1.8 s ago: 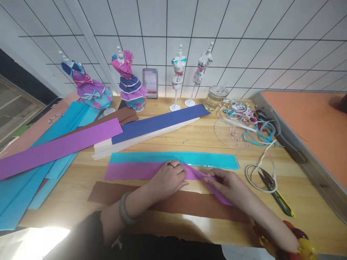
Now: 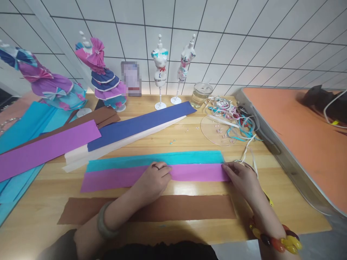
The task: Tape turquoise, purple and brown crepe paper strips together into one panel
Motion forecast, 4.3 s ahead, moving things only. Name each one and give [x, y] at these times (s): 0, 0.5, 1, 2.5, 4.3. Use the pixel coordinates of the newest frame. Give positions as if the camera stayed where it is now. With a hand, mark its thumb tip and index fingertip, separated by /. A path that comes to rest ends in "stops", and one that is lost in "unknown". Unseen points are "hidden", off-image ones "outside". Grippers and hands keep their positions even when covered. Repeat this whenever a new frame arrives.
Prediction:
left hand: [168, 179]/[168, 182] [167, 178]/[168, 181] [168, 178]/[168, 181] [167, 181]/[167, 183] [134, 215]/[135, 183]
right hand: [224, 167]/[223, 169] [223, 165]/[222, 168] [223, 164]/[223, 167] [185, 189]/[185, 169] [184, 195]/[181, 174]

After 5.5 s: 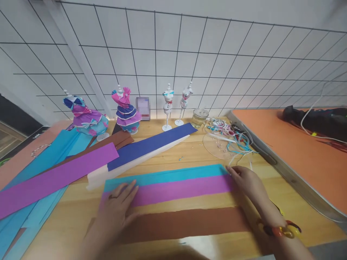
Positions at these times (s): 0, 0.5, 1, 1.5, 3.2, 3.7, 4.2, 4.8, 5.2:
purple crepe paper strip: [171, 191] [171, 191] [171, 191] [162, 192] [204, 191] [206, 189] [203, 189] [150, 192] [212, 175]
turquoise crepe paper strip: [168, 176] [168, 176] [168, 176] [165, 176] [162, 179] [158, 180] [157, 179] [167, 173] [157, 176]
yellow and black thread snips: hidden hidden [261, 191] hidden [245, 183] [241, 180] [243, 180] [253, 185] [260, 192]
thin roll of double-sided tape: hidden [238, 174] [255, 174] stops
left hand: [138, 211]/[139, 188] [141, 210]/[143, 186] [165, 185]/[162, 176] [215, 175]/[209, 167] [235, 178]/[226, 174] [233, 176]/[227, 173] [231, 174]/[224, 172] [223, 167]/[218, 153] [228, 164]/[225, 155]
right hand: [229, 168]/[231, 175] [235, 169]/[235, 175] [263, 197]/[260, 192] unknown

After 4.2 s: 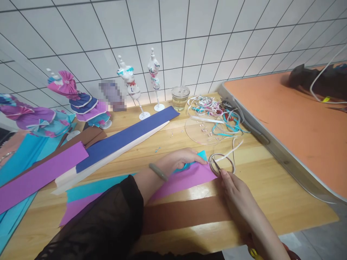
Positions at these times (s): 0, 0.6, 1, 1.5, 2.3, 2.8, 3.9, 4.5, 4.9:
purple crepe paper strip: [168, 188] [90, 205] [175, 173] [173, 176] [123, 209] stops
turquoise crepe paper strip: [119, 181] [136, 171] [119, 178] [111, 181] [142, 170] stops
yellow and black thread snips: [220, 171] [233, 174] [239, 180] [238, 182] [254, 192] [233, 175] [276, 181] stops
thin roll of double-sided tape: [222, 165] [222, 165] [222, 165] [222, 165] [239, 170] [239, 170] [232, 170] stops
white tape backing strip: [230, 152] [230, 152] [230, 152] [230, 152] [250, 162] [254, 162] hidden hidden hidden
left hand: [209, 165]/[202, 162] [201, 157]/[197, 140] [205, 153]/[204, 143] [206, 157]/[213, 137] [223, 165]/[225, 171] [239, 169]/[231, 171] unknown
right hand: [221, 171]/[219, 183] [233, 178]/[231, 179] [234, 187]/[240, 182] [235, 186]/[237, 181] [257, 200]/[255, 193] [238, 181]/[233, 180] [162, 190]/[175, 143] outside/[42, 256] [59, 212]/[84, 209]

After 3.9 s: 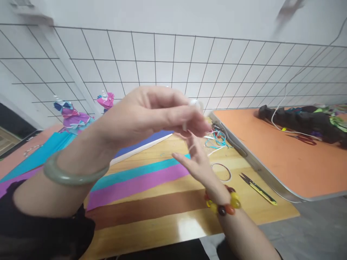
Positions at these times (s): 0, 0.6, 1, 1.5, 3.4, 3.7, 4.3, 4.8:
purple crepe paper strip: [144, 183] [144, 183] [144, 183] [144, 183] [152, 180] [152, 180] [151, 178] [151, 176]
turquoise crepe paper strip: [144, 170] [144, 170] [144, 170] [144, 170] [152, 168] [152, 168] [153, 165] [152, 165]
white tape backing strip: [191, 126] [14, 204] [59, 171] [126, 152] hidden hidden hidden hidden
left hand: [189, 99]/[206, 117] [59, 171]/[68, 175] [105, 155]/[111, 159] [142, 146]/[151, 161] [109, 176]/[109, 174] [107, 178]/[106, 182] [102, 174]/[108, 167] [119, 188]/[123, 172]
right hand: [176, 156]/[183, 134] [80, 195]/[94, 198] [109, 171]/[118, 177] [142, 157]/[147, 159] unknown

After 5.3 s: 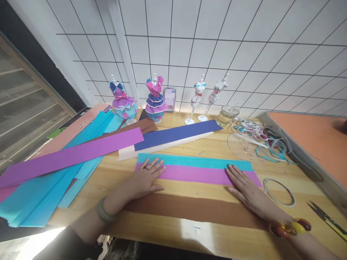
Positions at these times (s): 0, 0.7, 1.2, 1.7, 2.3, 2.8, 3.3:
brown crepe paper strip: [192, 208] [192, 208] [187, 213] [189, 204] [195, 188] stops
left hand: [162, 189]/[166, 168] [157, 180]/[161, 162] [143, 199]/[143, 194] [141, 192]/[144, 189] [144, 175]/[143, 177] [142, 173]/[140, 168] [142, 173]/[139, 168]
right hand: [229, 191]/[226, 170] [242, 200]/[236, 181] unknown

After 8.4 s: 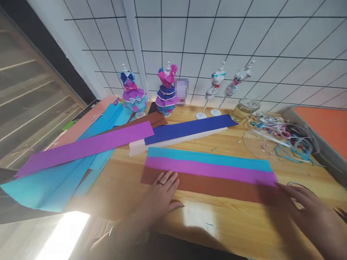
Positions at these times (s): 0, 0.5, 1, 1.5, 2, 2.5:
brown crepe paper strip: [206, 186] [206, 185] [209, 194] [209, 176] [209, 156] [201, 155]
left hand: [184, 206]/[181, 181] [183, 202]/[181, 180] [183, 186]/[186, 174] [172, 164]/[178, 161] [174, 149]/[181, 149] [162, 138]/[165, 136]

